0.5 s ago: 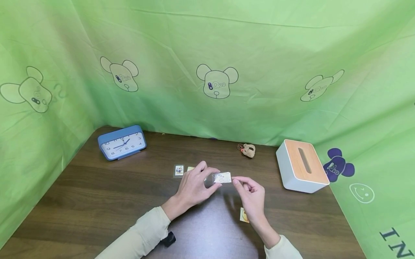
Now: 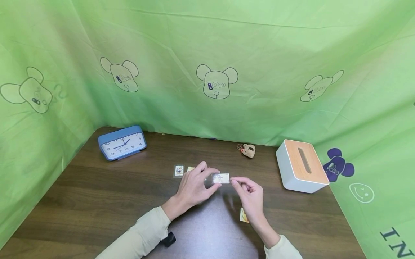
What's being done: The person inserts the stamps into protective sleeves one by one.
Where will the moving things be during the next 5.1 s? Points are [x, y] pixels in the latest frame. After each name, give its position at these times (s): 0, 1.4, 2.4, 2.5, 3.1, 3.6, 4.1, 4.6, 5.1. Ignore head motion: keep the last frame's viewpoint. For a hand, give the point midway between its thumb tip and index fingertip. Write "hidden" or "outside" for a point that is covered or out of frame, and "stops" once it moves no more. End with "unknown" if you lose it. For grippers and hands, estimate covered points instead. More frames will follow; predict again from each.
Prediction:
clear plastic sleeve: [215, 179] [222, 183] [223, 183] [224, 184] [219, 178] stops
left hand: [222, 181] [226, 185] [221, 183] [221, 185] [218, 178] [217, 178] [221, 178] [231, 181] [241, 184]
right hand: [235, 183] [233, 186] [233, 183] [232, 183] [241, 184] [244, 190] [248, 205] [249, 215] [250, 214]

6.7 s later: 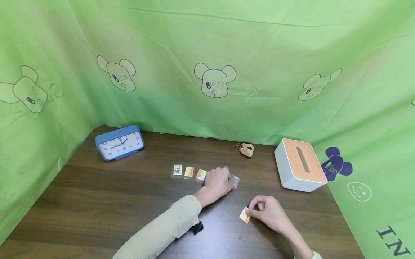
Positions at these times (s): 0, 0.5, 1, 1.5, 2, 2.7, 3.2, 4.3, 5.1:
orange and yellow stamp: [245, 215] [243, 210] [242, 206] [237, 192] [235, 183] [232, 183] [232, 186] [224, 185] [227, 181]
clear plastic sleeve: [234, 182] [230, 186] [225, 184] [221, 188] [222, 191] [222, 190] [222, 190] [222, 186] [226, 183]
left hand: [236, 185] [233, 187] [226, 184] [222, 189] [223, 191] stops
right hand: [252, 214] [251, 211] [250, 208] [246, 196] [245, 186] [241, 187] [241, 189] [234, 187] [236, 184]

